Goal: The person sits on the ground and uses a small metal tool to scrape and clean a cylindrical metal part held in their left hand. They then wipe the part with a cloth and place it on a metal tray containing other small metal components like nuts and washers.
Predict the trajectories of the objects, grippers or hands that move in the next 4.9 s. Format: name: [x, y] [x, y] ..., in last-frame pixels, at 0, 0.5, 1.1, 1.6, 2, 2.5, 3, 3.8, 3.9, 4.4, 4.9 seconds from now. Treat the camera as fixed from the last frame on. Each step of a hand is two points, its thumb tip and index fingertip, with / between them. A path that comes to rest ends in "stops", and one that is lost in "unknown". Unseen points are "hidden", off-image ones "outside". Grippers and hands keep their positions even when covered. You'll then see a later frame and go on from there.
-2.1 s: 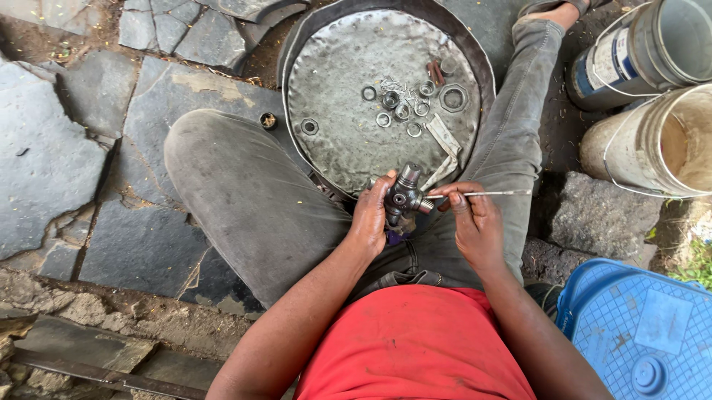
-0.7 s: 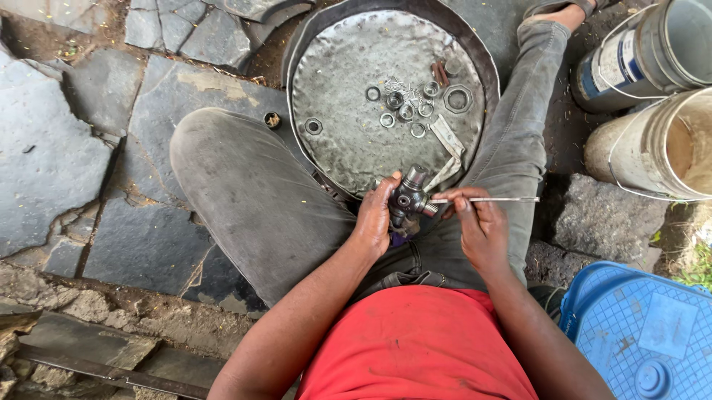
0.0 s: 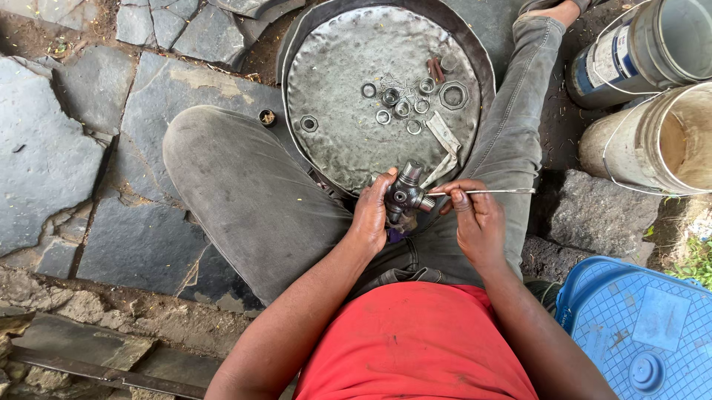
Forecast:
cross-shaped metal universal joint: [405, 194] [406, 197] [399, 200] [412, 198] [406, 193] [404, 192] [405, 193] [407, 193] [406, 193] [401, 187] [392, 183]
thin metal scraping rod: [479, 191] [483, 183] [476, 187] [473, 186] [470, 208] [449, 220] [449, 217] [455, 202] [456, 203] [475, 201] [452, 207]
left hand: [390, 172]/[402, 177] [389, 172]/[403, 174] [381, 168]/[397, 175] [393, 176]/[403, 174] [390, 174]/[401, 178] [398, 176]/[397, 183] [400, 180]/[399, 187] [402, 180]/[403, 184] [402, 180]/[401, 186] [387, 173]/[396, 176] [370, 168]/[389, 172]
right hand: [455, 192]/[446, 191] [463, 186]/[452, 186] [457, 189]/[446, 190] [447, 189]/[442, 185] [449, 205]/[445, 197] [422, 210]/[421, 200] [425, 209]/[420, 199] [431, 200]/[429, 198] [432, 199]/[428, 201] [458, 198]/[448, 201] [434, 210]/[430, 204]

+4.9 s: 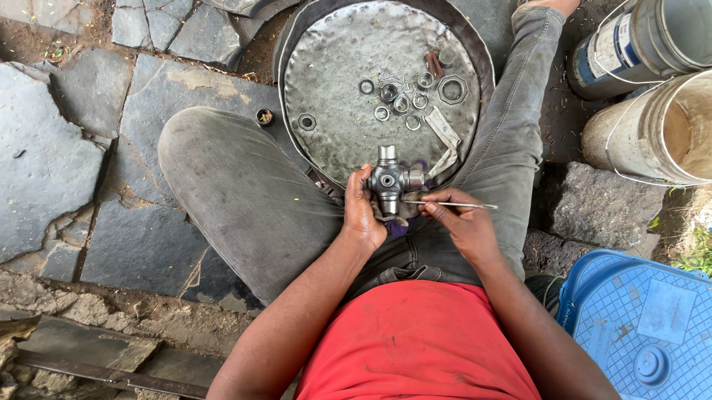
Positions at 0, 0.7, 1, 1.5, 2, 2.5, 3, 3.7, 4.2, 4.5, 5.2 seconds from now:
cross-shaped metal universal joint: [388, 180] [397, 187] [398, 188] [400, 188] [400, 188] [404, 190] [402, 191] [385, 175] [378, 173] [375, 172] [399, 184]
thin metal scraping rod: [449, 203] [445, 210] [441, 207] [438, 205] [437, 210] [438, 226] [442, 207] [453, 215] [431, 233] [440, 235] [453, 205]
dirty purple and beige rag: [400, 217] [394, 224] [392, 228] [393, 229] [393, 229] [392, 231] [394, 230] [401, 211] [402, 204] [398, 204] [396, 222]
left hand: [365, 165]/[385, 169] [384, 173]/[389, 172] [392, 174]/[392, 182] [395, 175]/[394, 182] [392, 177]/[395, 179] [396, 176]/[397, 180] [392, 179]/[398, 180] [359, 162]/[389, 163] [352, 164]/[377, 167] [348, 162]/[367, 163] [392, 173]/[389, 176]
right hand: [431, 206]/[427, 200] [421, 206]/[421, 194] [416, 201]/[414, 191] [415, 198]/[416, 190] [412, 204]/[412, 196] [406, 219]/[406, 208] [420, 204]/[413, 198] [441, 218]/[435, 209] [417, 239]/[405, 224] [436, 249]/[422, 234] [440, 209]/[430, 194]

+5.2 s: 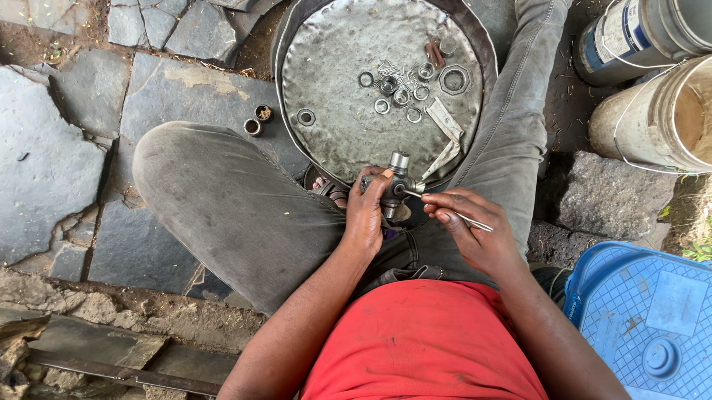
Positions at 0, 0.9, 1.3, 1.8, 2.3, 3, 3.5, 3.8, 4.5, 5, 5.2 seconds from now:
cross-shaped metal universal joint: [395, 187] [392, 186] [389, 185] [374, 178] [372, 176] [396, 187] [401, 193] stops
thin metal scraping rod: [449, 211] [497, 196] [451, 211] [413, 241] [443, 233] [438, 214] [453, 213] [419, 230] [452, 205] [420, 255] [430, 254]
dirty purple and beige rag: [393, 226] [395, 219] [396, 219] [401, 199] [386, 211] [388, 224] [389, 224] [386, 225] stops
left hand: [387, 175]/[385, 178] [376, 165]/[387, 166] [370, 168]/[379, 168] [351, 165]/[366, 166] [348, 162]/[365, 161] [389, 176]/[391, 179] [399, 179]/[399, 184] [391, 175]/[392, 180] [396, 181]/[398, 189] [393, 177]/[397, 182] [391, 178]/[395, 179]
right hand: [435, 215]/[425, 199] [496, 192]/[476, 191] [446, 210]/[434, 206] [402, 250]/[397, 229] [433, 251]/[422, 237] [428, 210]/[417, 219] [425, 195]/[419, 203] [400, 235]/[405, 222] [416, 190]/[418, 216] [394, 229]/[409, 225] [400, 233]/[409, 224]

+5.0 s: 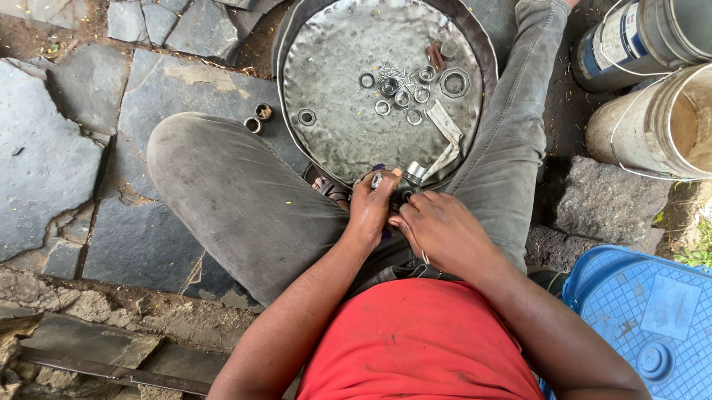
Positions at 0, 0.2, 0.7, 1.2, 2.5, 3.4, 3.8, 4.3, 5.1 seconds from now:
cross-shaped metal universal joint: [405, 188] [404, 188] [411, 207] [405, 196] [374, 195] [391, 196] [390, 193] [399, 213] [423, 215]
thin metal scraping rod: [422, 250] [431, 249] [459, 214] [468, 245] [490, 256] [409, 212] [411, 216] [432, 244] [458, 241]
dirty purple and beige rag: [387, 230] [387, 227] [375, 183] [392, 221] [408, 201] [389, 245] [389, 240] [401, 176] [405, 168]
left hand: [395, 175]/[399, 180] [393, 175]/[397, 177] [412, 186]/[410, 194] [388, 172]/[399, 178] [354, 168]/[375, 168] [372, 173]/[405, 181] [371, 174]/[395, 183] [387, 180]/[400, 194] [424, 199]/[427, 192]
right hand: [396, 224]/[411, 220] [402, 229]/[411, 220] [419, 216]/[434, 227] [439, 242]/[445, 232] [446, 253]/[439, 248] [378, 217]/[388, 183] [379, 224]/[389, 190] [423, 240]/[416, 212] [418, 233]/[427, 199]

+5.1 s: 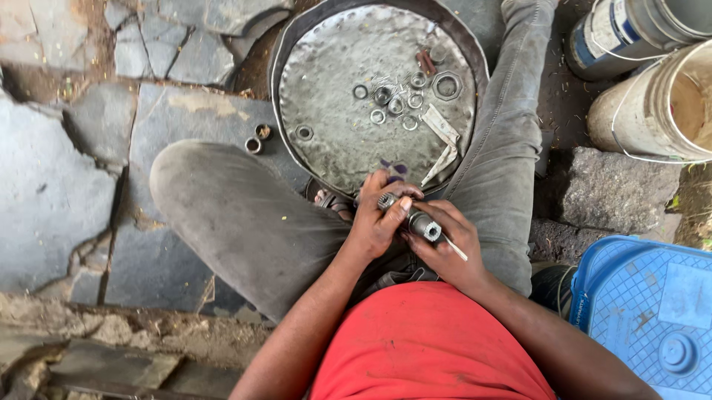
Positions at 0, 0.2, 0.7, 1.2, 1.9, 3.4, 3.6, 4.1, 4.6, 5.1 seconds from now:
cross-shaped metal universal joint: [412, 218] [409, 217] [407, 213] [405, 213] [395, 205] [373, 191] [370, 195] [375, 194] [385, 195] [408, 197]
thin metal scraping rod: [448, 241] [444, 247] [440, 241] [437, 241] [425, 233] [384, 209] [392, 203] [405, 192] hidden hidden
dirty purple and beige rag: [390, 173] [387, 180] hidden hidden [388, 234] [375, 223] [376, 222] [376, 219] [371, 178] [393, 203]
left hand: [410, 202]/[414, 195] [411, 199]/[414, 186] [408, 193]/[413, 188] [405, 192]/[409, 186] [397, 186]/[403, 172] [359, 175]/[363, 168] [361, 177]/[371, 169] [367, 179]/[369, 172] [397, 210]/[391, 169] [413, 240]/[376, 164]
right hand: [409, 236]/[414, 202] [413, 235]/[418, 200] [412, 234]/[417, 199] [410, 234]/[416, 199] [408, 226]/[406, 189] [373, 238]/[384, 183] [351, 221]/[361, 167] [400, 209]/[405, 182] [407, 218]/[396, 211] [402, 218]/[395, 201]

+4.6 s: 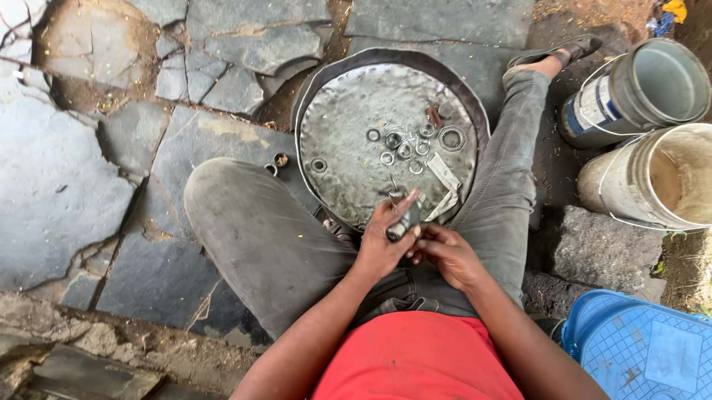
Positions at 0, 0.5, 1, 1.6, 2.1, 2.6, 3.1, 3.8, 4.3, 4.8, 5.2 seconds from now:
cross-shaped metal universal joint: [405, 220] [423, 227] [440, 213] [424, 222] [433, 210] [423, 218] [420, 207] [375, 186] [375, 184] [373, 183] [344, 171]
thin metal scraping rod: hidden hidden hidden hidden hidden hidden hidden hidden hidden [390, 217] [439, 208]
dirty purple and beige rag: [395, 202] [413, 227] [426, 182] [406, 219] [381, 183] [395, 227] [404, 238] [391, 191] [388, 191] [384, 184] [384, 173]
left hand: [415, 234]/[413, 196] [428, 263]/[401, 190] [407, 185]/[423, 162] [411, 197]/[407, 188] [379, 174]/[378, 170] [404, 197]/[399, 192] [418, 195]/[417, 205] [358, 162]/[373, 165] [357, 158]/[371, 160] [353, 154]/[366, 159] [327, 155]/[358, 151]
right hand: [423, 244]/[412, 238] [417, 245]/[411, 230] [426, 236]/[426, 221] [421, 242]/[416, 225] [426, 229]/[425, 214] [422, 239]/[420, 226] [422, 226]/[431, 214] [389, 213]/[402, 221] [391, 207]/[388, 222] [394, 231]/[402, 233] [447, 233]/[438, 243]

